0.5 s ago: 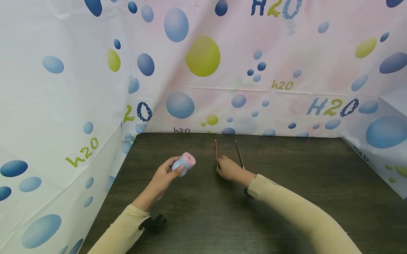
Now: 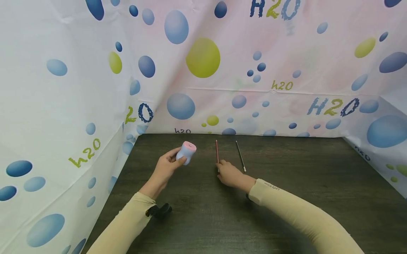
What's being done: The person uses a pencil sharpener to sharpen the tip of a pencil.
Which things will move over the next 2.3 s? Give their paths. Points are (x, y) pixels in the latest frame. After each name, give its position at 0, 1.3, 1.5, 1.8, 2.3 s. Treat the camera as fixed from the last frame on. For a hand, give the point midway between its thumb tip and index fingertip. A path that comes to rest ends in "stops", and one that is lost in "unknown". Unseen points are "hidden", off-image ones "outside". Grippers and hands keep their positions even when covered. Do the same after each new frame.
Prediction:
left hand: (184, 153) (188, 145) (187, 147) stops

